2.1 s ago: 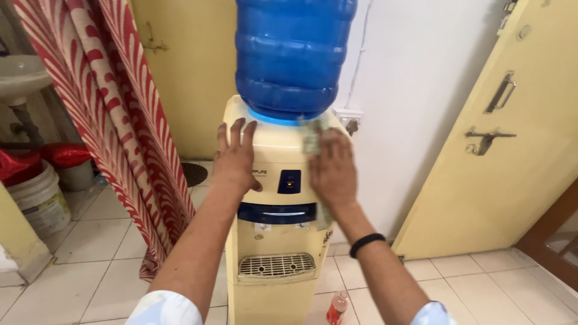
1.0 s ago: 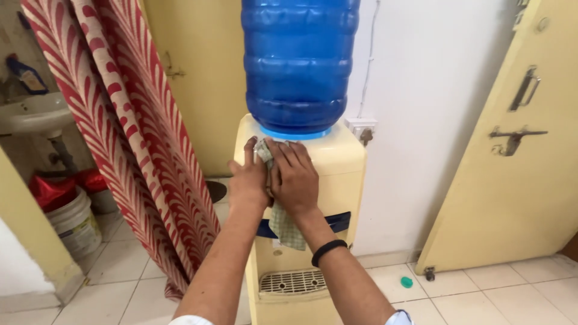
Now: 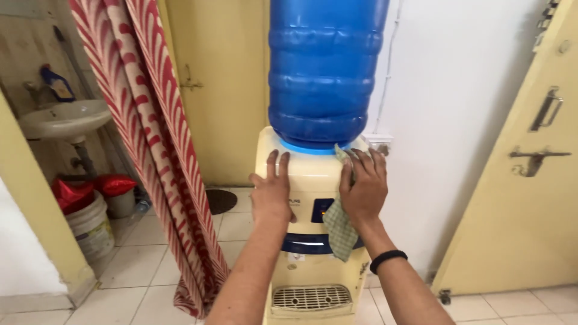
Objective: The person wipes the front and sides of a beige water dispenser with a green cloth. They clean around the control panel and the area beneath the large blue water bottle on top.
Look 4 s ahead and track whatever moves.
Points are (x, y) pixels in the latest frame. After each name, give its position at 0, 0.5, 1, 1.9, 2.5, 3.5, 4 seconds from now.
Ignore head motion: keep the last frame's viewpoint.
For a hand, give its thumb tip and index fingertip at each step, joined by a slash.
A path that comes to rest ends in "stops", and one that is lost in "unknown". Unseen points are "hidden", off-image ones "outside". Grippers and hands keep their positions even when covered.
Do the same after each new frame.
green checkered cloth: (340, 212) (325, 221) (302, 228) (348, 230) (333, 226) (360, 169) (349, 224)
right hand: (344, 163)/(344, 153) (334, 176)/(332, 155) (304, 183)/(304, 161) (356, 178)/(349, 159) (338, 180)/(327, 160) (358, 170)/(361, 154) (352, 176)/(351, 157)

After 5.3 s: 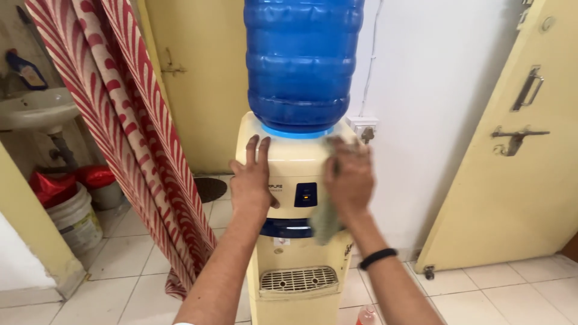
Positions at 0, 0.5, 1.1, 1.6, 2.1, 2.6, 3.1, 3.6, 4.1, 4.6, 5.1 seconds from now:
green checkered cloth: (324, 212) (341, 179) (336, 187) (362, 179) (336, 151) (342, 187) (356, 180) (339, 148) (342, 190) (347, 183) (385, 194)
right hand: (333, 156)/(331, 138) (286, 161)/(286, 143) (279, 166)/(278, 146) (325, 156)/(321, 140) (339, 157)/(339, 141) (291, 164)/(284, 146) (316, 150)/(309, 138) (342, 155)/(340, 140) (293, 160)/(289, 143) (296, 159)/(288, 141) (343, 151)/(340, 138)

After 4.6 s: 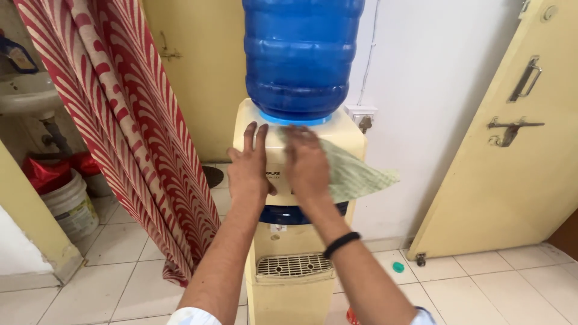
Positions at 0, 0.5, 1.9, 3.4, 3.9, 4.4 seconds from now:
green checkered cloth: (346, 172) (384, 182) (340, 206) (366, 172) (355, 162) (340, 186)
right hand: (296, 147)/(288, 129) (343, 139)/(340, 126) (337, 131)/(340, 132) (341, 134)/(337, 124) (330, 142)/(323, 125) (299, 153)/(289, 130)

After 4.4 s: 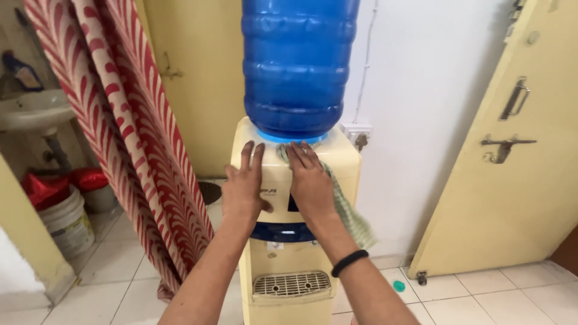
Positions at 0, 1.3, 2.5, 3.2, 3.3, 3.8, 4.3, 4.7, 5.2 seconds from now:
green checkered cloth: (343, 203) (346, 201) (350, 186) (350, 187) (341, 197) (354, 191) (347, 186) (341, 235) (348, 196)
right hand: (303, 170)/(293, 147) (294, 169)/(292, 149) (305, 167)/(309, 143) (302, 172)/(304, 148) (286, 176)/(294, 150) (315, 172)/(323, 143) (328, 187)/(350, 161) (287, 222)/(294, 192) (300, 183)/(311, 150)

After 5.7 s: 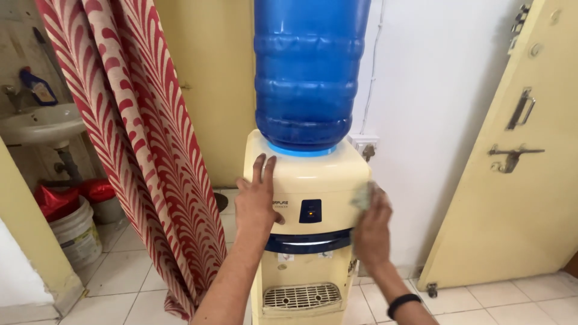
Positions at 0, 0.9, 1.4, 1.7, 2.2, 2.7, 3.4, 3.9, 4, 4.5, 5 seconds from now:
green checkered cloth: (363, 200) (326, 176) (300, 176) (313, 174) (318, 190) (330, 183) (346, 184) (383, 186) (362, 183) (370, 172) (338, 172)
right hand: (362, 211)/(375, 186) (346, 165)/(341, 130) (305, 194)/(306, 160) (311, 178)/(312, 154) (293, 200)/(295, 165) (315, 171)/(324, 156) (319, 170)/(320, 152) (348, 160)/(350, 151) (322, 162)/(321, 155) (352, 164)/(351, 154) (327, 177)/(325, 165)

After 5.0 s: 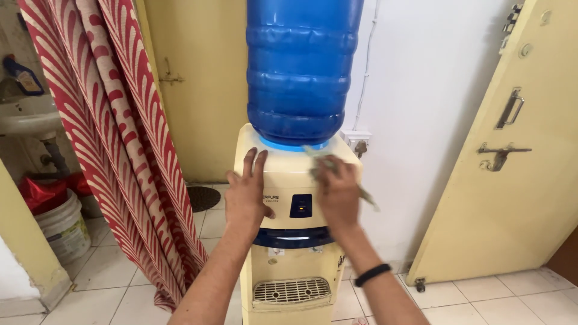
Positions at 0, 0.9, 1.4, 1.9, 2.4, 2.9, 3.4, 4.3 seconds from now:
green checkered cloth: (330, 169) (328, 167) (320, 198) (322, 212) (336, 222) (346, 222) (351, 198) (356, 229)
right hand: (319, 173)/(317, 161) (325, 180)/(321, 169) (311, 209)/(303, 191) (312, 222)/(298, 207) (320, 228)/(308, 223) (340, 234)/(332, 219) (352, 212)/(352, 193) (353, 230)/(358, 223)

